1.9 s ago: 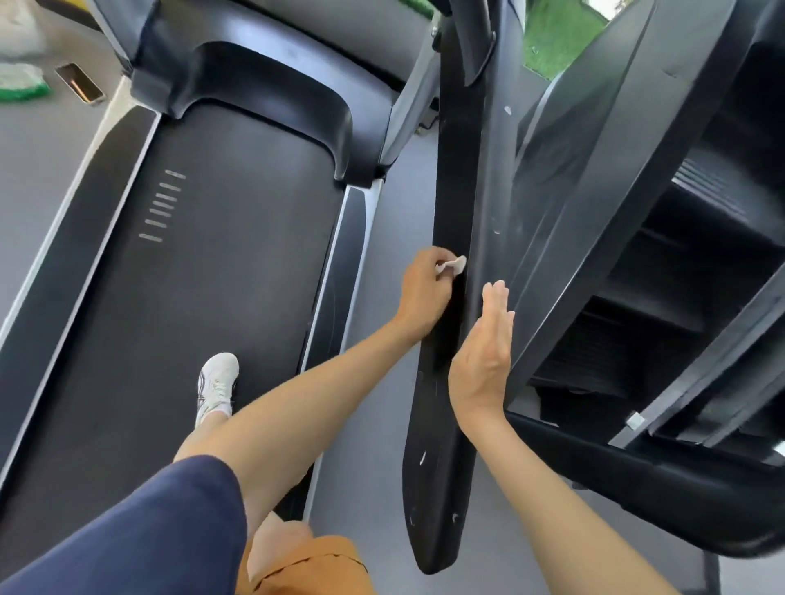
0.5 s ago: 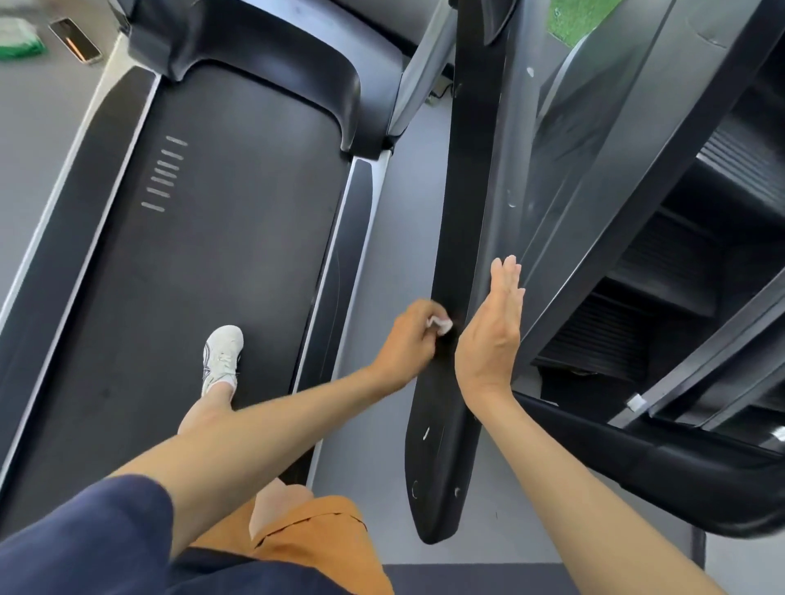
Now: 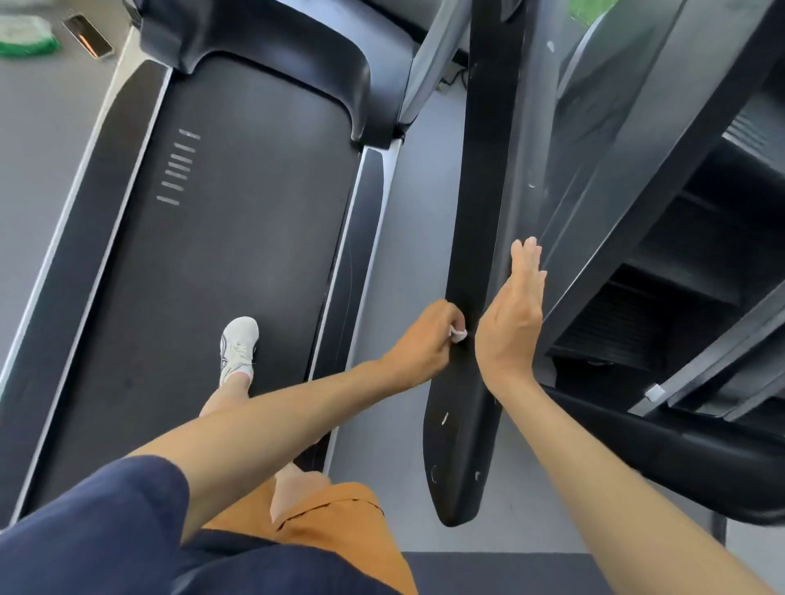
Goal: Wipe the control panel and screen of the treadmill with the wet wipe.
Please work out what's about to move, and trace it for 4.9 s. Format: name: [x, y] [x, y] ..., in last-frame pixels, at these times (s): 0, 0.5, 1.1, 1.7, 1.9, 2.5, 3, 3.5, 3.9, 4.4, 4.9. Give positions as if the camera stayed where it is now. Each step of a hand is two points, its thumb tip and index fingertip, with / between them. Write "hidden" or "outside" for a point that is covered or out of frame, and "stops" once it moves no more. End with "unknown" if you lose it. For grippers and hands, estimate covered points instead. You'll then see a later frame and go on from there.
crumpled white wet wipe: [457, 334] [449, 392] [445, 369] [446, 301] [433, 360] [418, 386] [424, 426] [455, 393] [463, 345] [443, 370] [443, 399]
left hand: [437, 329]/[452, 328] [429, 391]/[445, 388] [433, 369]/[444, 370] [446, 310]/[445, 316] [434, 366]/[432, 363] [419, 400]/[423, 390] [424, 430]/[431, 425] [450, 396]/[456, 396] [453, 348]/[461, 344] [437, 374]/[442, 369] [438, 400]/[441, 400]
right hand: [518, 292]/[523, 248] [521, 301]/[529, 252] [493, 395]/[500, 352] [494, 395]/[501, 354] [495, 396]/[502, 355] [493, 396]/[500, 354] [495, 397]/[501, 354] [508, 413]/[522, 373] [480, 450]/[503, 417] [479, 456]/[507, 423] [469, 458]/[493, 419]

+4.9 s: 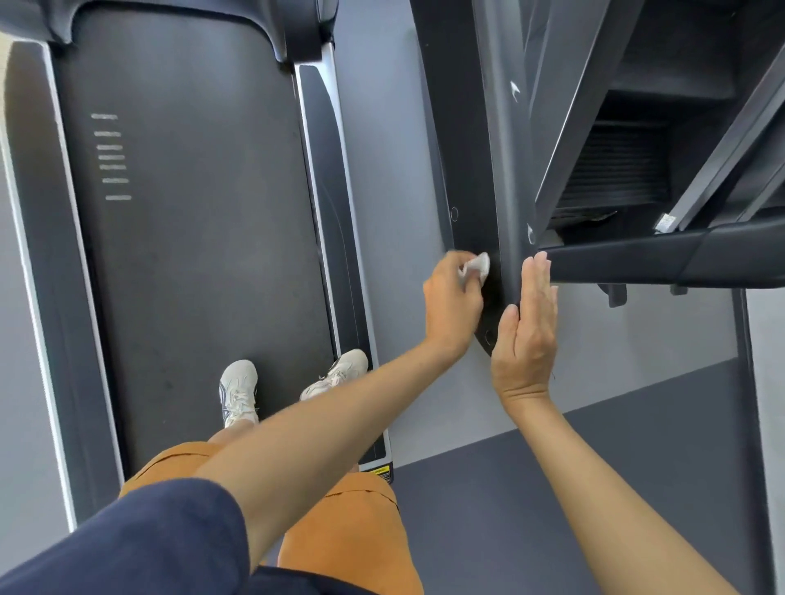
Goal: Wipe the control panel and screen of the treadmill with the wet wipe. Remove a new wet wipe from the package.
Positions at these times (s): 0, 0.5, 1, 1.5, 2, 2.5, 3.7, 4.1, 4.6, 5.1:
crumpled white wet wipe: [476, 266] [471, 283] [459, 260] [450, 271] [461, 306] [503, 354] hidden hidden hidden hidden
left hand: [471, 269]/[474, 269] [466, 289]/[468, 286] [458, 264]/[464, 266] [447, 284]/[454, 283] [459, 310]/[457, 315] [496, 361]/[496, 359] unknown
right hand: [520, 306]/[533, 263] [519, 306]/[534, 263] [525, 306]/[534, 262] [528, 308]/[532, 258] [552, 338]/[558, 298] [563, 366]/[567, 341] unknown

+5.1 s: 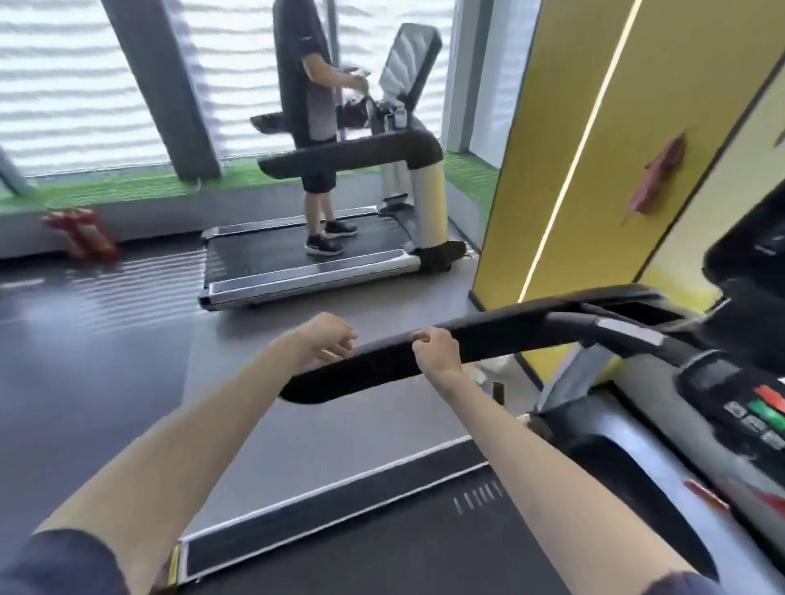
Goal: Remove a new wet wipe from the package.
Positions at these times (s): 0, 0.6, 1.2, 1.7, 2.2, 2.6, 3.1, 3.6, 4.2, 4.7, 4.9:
left hand: [353, 335]/[355, 340] [167, 354]/[174, 360] [174, 267]/[179, 271] [259, 248]/[261, 253] [380, 265]/[380, 267] [421, 268]/[422, 265] [457, 308]/[456, 313] [467, 359]/[468, 363] [460, 377]/[466, 374] [463, 365]/[474, 366] [456, 369]/[464, 370]
right hand: [422, 344]/[410, 340] [256, 354]/[254, 359] [245, 289]/[249, 297] [305, 284]/[300, 277] [406, 297]/[403, 296] [432, 302]/[427, 296] [469, 334]/[469, 337] [475, 367]/[475, 369] [474, 378]/[475, 377] stops

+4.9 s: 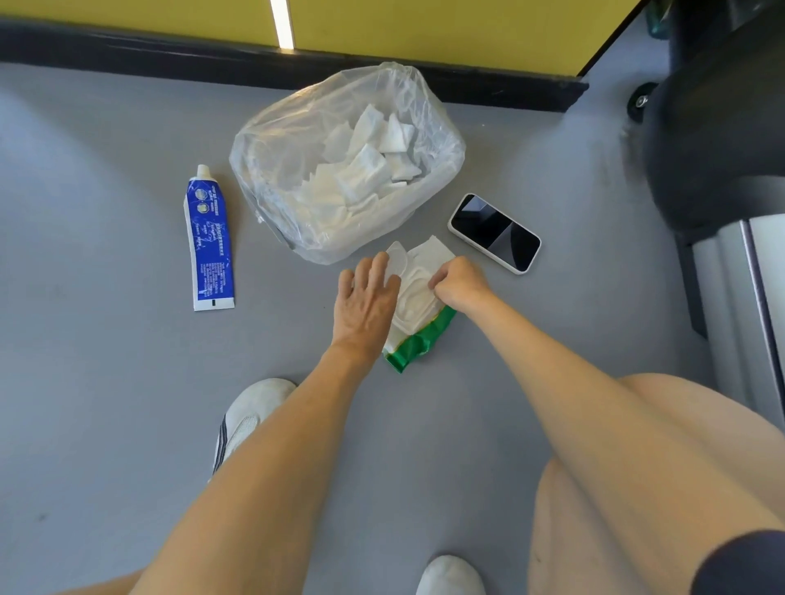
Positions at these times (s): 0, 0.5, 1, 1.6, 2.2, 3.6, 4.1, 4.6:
folded white wet wipe: hidden hidden hidden hidden hidden [410, 278] [420, 266] [438, 264]
left hand: [365, 325]/[386, 298] [404, 315]/[408, 293] [409, 293]/[402, 286] [432, 299]/[410, 287] [415, 290]/[408, 285] [416, 277]/[405, 272] [416, 249]/[423, 234] [406, 274]/[415, 239]
right hand: [446, 286]/[432, 289] [450, 284]/[437, 287] [449, 284]/[437, 285] [450, 283]/[437, 281] [448, 283]/[437, 283] [414, 288]/[428, 277] [435, 281]/[433, 273] [431, 267]/[433, 256]

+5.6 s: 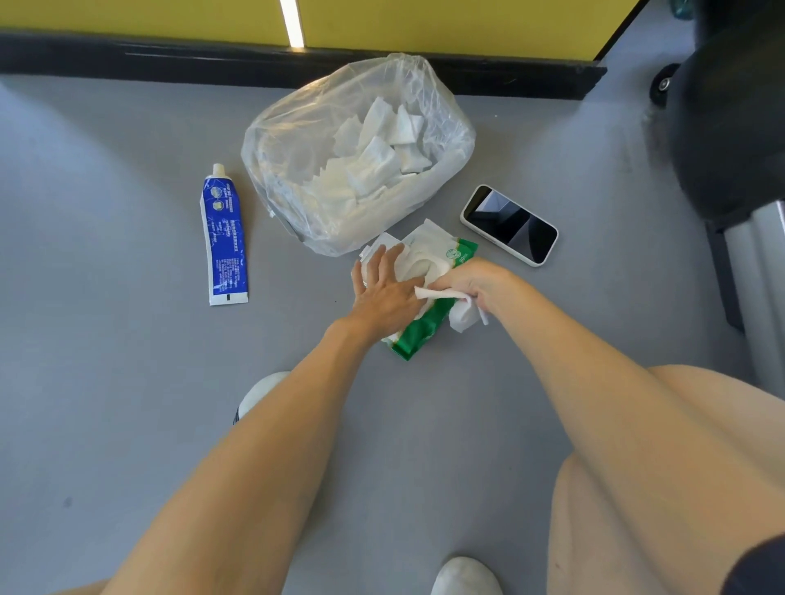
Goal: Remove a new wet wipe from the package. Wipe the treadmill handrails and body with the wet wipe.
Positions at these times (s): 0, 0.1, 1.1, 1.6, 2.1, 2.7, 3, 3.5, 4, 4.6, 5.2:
folded white wet wipe: [457, 305] [458, 306] [498, 285] [443, 252] hidden hidden hidden hidden hidden hidden hidden
left hand: [426, 291]/[430, 286] [421, 294]/[428, 290] [426, 311]/[424, 294] [436, 231]/[450, 246] unknown
right hand: [423, 292]/[438, 291] [423, 293]/[439, 292] [495, 257]/[499, 263] [448, 239]/[454, 237] unknown

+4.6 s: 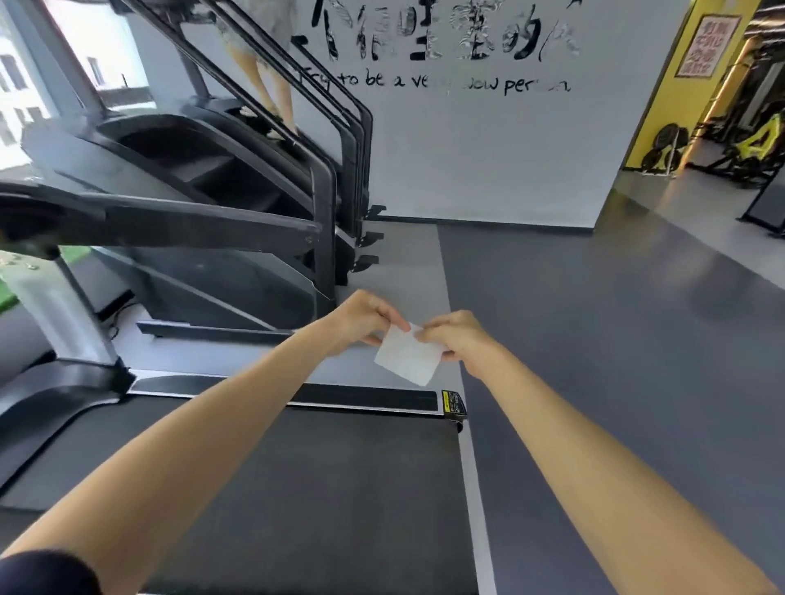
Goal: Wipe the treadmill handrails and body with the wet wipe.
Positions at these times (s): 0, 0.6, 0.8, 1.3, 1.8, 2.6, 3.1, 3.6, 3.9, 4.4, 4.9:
folded white wet wipe: [410, 355] [376, 278] [333, 228] [254, 167] [192, 167] [42, 157] outside outside outside outside outside
left hand: [383, 332]/[405, 333] [375, 276]/[374, 274] [334, 225]/[333, 225] [258, 164]/[255, 161] [193, 166]/[187, 168] [48, 157]/[42, 156] outside outside outside outside outside
right hand: [416, 337]/[418, 331] [392, 272]/[377, 261] [336, 213]/[336, 210] [265, 172]/[259, 172] [206, 170]/[200, 177] [79, 170]/[82, 175] [26, 174]/[23, 174] outside outside outside outside

